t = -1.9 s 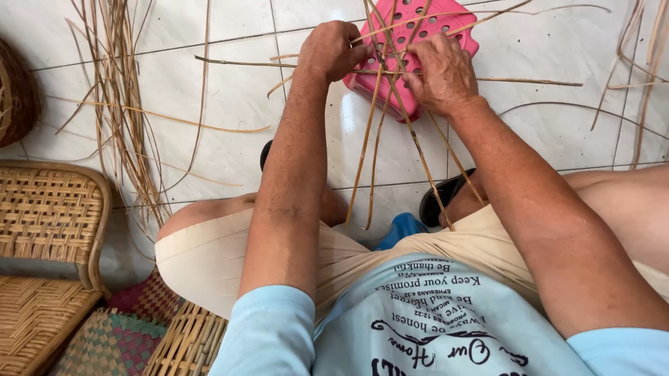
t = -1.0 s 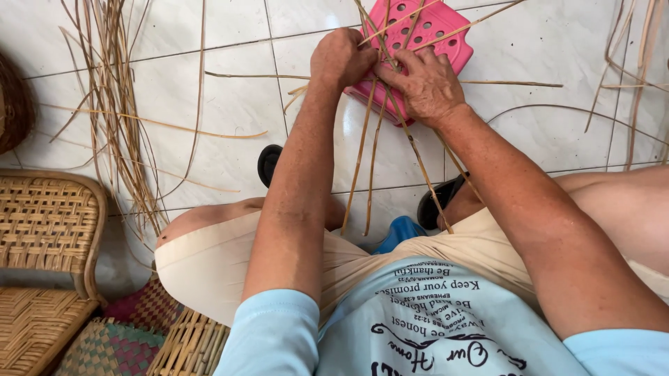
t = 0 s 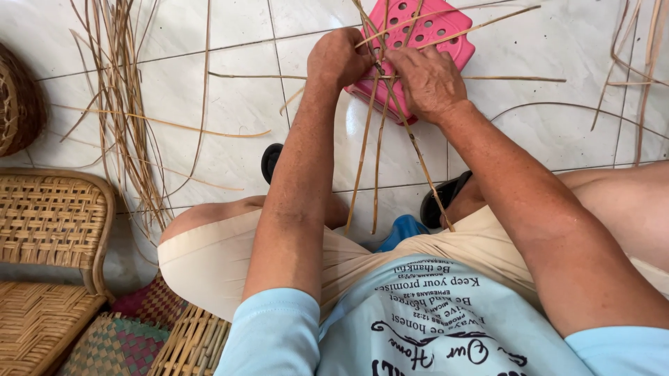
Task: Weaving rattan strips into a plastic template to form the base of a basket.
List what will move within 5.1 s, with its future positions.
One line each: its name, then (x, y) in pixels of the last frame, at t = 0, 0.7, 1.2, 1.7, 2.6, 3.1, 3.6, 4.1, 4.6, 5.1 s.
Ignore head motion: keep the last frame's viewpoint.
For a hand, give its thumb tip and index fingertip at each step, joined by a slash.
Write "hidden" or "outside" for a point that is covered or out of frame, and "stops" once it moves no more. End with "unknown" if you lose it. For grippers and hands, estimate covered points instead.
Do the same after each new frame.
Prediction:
star-shaped rattan basket base: (383, 73) (391, 73) (391, 68) (396, 63) (388, 62) (387, 52) (388, 51) (389, 53) stops
left hand: (369, 53)/(362, 57) (377, 74)/(381, 60) (384, 71)/(384, 58) (400, 72)/(389, 52) (370, 54)/(359, 61) (366, 91)/(356, 67) (372, 90)/(355, 64) stops
right hand: (403, 77)/(388, 52) (398, 74)/(396, 58) (397, 67)/(397, 60) (408, 56)/(414, 56) (394, 72)/(394, 43) (388, 61)/(396, 41) (388, 64)/(398, 40) (396, 66)/(403, 41) (396, 64)/(405, 42) (401, 74)/(403, 45)

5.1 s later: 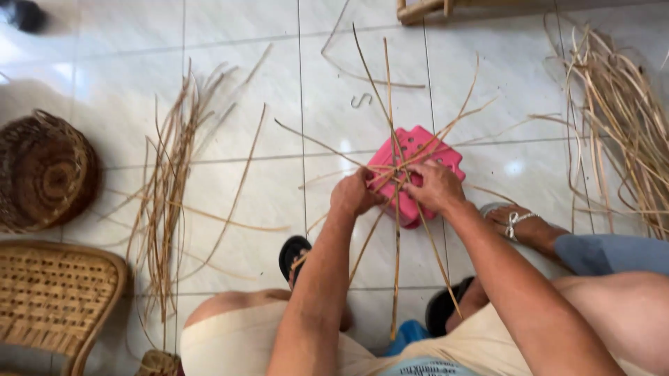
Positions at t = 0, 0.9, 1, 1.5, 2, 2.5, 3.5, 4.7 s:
single long rattan strip: hidden hidden hidden hidden hidden (429, 152) (432, 149) (446, 148)
left hand: (384, 200)/(371, 180) (384, 180)/(368, 175) (386, 184)/(371, 178) (384, 188)/(369, 178) (381, 189)/(368, 179) (382, 189)/(370, 179) (386, 186)/(372, 177) (394, 186)/(392, 177)

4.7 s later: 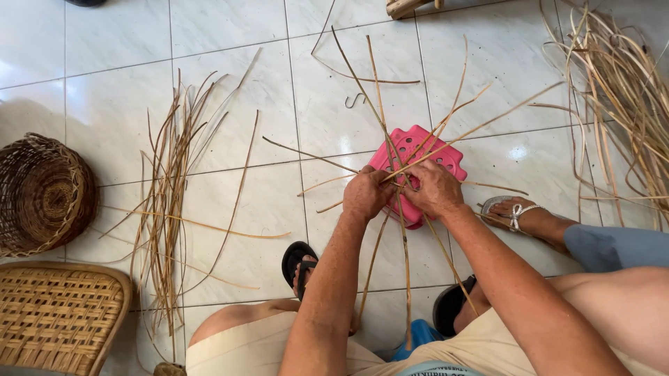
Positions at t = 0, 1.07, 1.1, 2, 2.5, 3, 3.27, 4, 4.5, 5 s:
single long rattan strip: (444, 146) (434, 140) (433, 138) (418, 163) (399, 106) (347, 108) (290, 125) (402, 156) hidden hidden
left hand: (393, 188)/(390, 179) (383, 173)/(377, 170) (379, 171)/(376, 169) (366, 198)/(360, 195) (350, 178)/(348, 176) (334, 159)/(333, 159) (303, 149)/(303, 148) (367, 181)/(371, 178) (373, 182)/(379, 176) (381, 179)/(380, 174)
right hand: (403, 189)/(404, 174) (404, 191)/(405, 174) (404, 192)/(405, 174) (391, 196)/(396, 181) (377, 174)/(372, 162) (369, 171)/(372, 171) (370, 170)/(381, 174) (380, 179)/(378, 176) (399, 179)/(389, 164) (400, 183)/(388, 165)

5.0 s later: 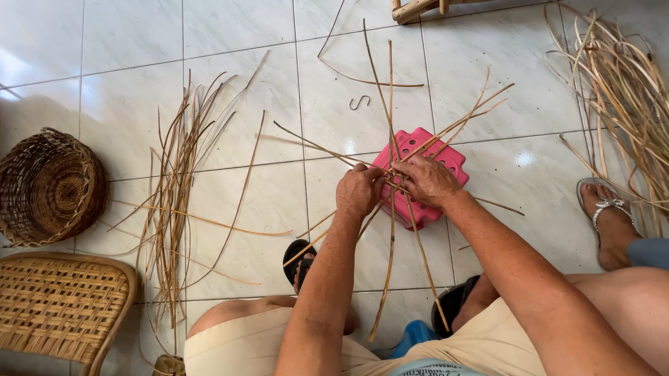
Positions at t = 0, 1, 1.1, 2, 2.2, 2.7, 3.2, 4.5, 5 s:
left hand: (383, 179)/(383, 174) (352, 142)/(354, 133) (366, 155)/(368, 151) (378, 146)/(383, 136) (395, 141)/(388, 126) (389, 139)/(391, 134) (385, 140)/(387, 128) (380, 159)/(386, 155) (386, 174)/(389, 166)
right hand: (402, 183)/(391, 165) (401, 184)/(396, 174) (403, 185)/(392, 180) stops

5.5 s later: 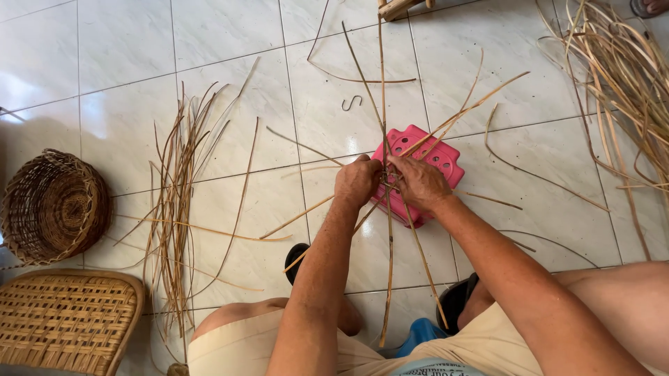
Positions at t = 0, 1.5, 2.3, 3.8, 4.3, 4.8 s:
left hand: (379, 172)/(380, 172) (381, 194)/(382, 174) (380, 193)/(383, 176) (383, 198)/(374, 179) (421, 220)/(412, 212) (381, 236)/(378, 235)
right hand: (398, 183)/(388, 161) (402, 179)/(390, 161) (401, 178)/(390, 164) (401, 175)/(387, 174) (398, 175)/(385, 166) (394, 173)/(389, 162)

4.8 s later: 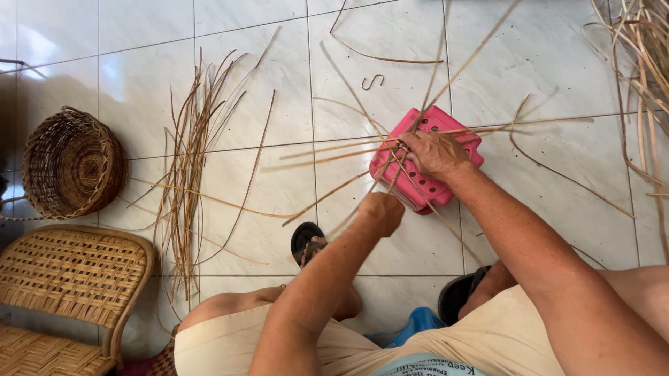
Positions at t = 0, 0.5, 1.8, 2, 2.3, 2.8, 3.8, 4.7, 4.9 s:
star-shaped rattan basket base: (400, 148) (398, 147) (398, 157) (399, 156) (400, 158) (408, 165) stops
left hand: (390, 221)/(386, 220) (388, 166)/(388, 150) (400, 179)/(389, 156) (402, 180)/(390, 158) (401, 179)/(396, 156) (408, 187)/(405, 164) (408, 187)/(405, 149) (411, 190)/(393, 165) (412, 189)/(393, 166)
right hand: (409, 157)/(405, 146) (406, 156)/(409, 140) (410, 169)/(404, 148) (409, 170)/(405, 149) (408, 169)/(407, 151) (426, 166)/(417, 161) (414, 169)/(411, 161) (418, 173)/(412, 160) (417, 174)/(413, 160)

